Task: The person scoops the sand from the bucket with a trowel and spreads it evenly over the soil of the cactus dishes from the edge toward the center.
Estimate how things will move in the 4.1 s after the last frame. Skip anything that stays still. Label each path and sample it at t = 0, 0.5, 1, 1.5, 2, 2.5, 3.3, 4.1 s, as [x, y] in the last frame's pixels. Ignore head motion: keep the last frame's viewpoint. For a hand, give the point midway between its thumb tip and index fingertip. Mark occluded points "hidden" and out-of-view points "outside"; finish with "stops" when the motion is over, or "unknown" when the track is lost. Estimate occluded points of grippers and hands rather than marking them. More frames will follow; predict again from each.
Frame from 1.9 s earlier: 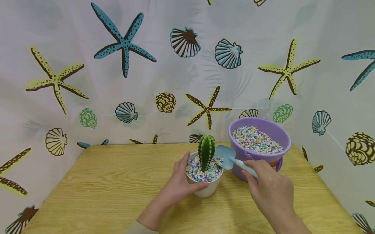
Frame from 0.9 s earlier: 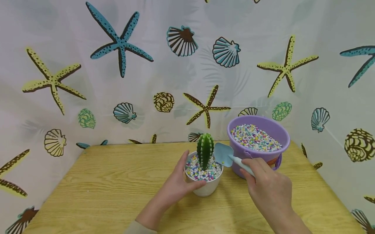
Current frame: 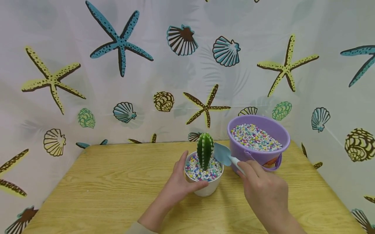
light blue trowel: [231, 159] [233, 156] [236, 154] [239, 152] [245, 146] [255, 141] [272, 138] [276, 141]
right hand: [224, 162] [227, 160] [231, 158] [234, 155] [240, 150] [252, 144] [267, 139] [268, 140]

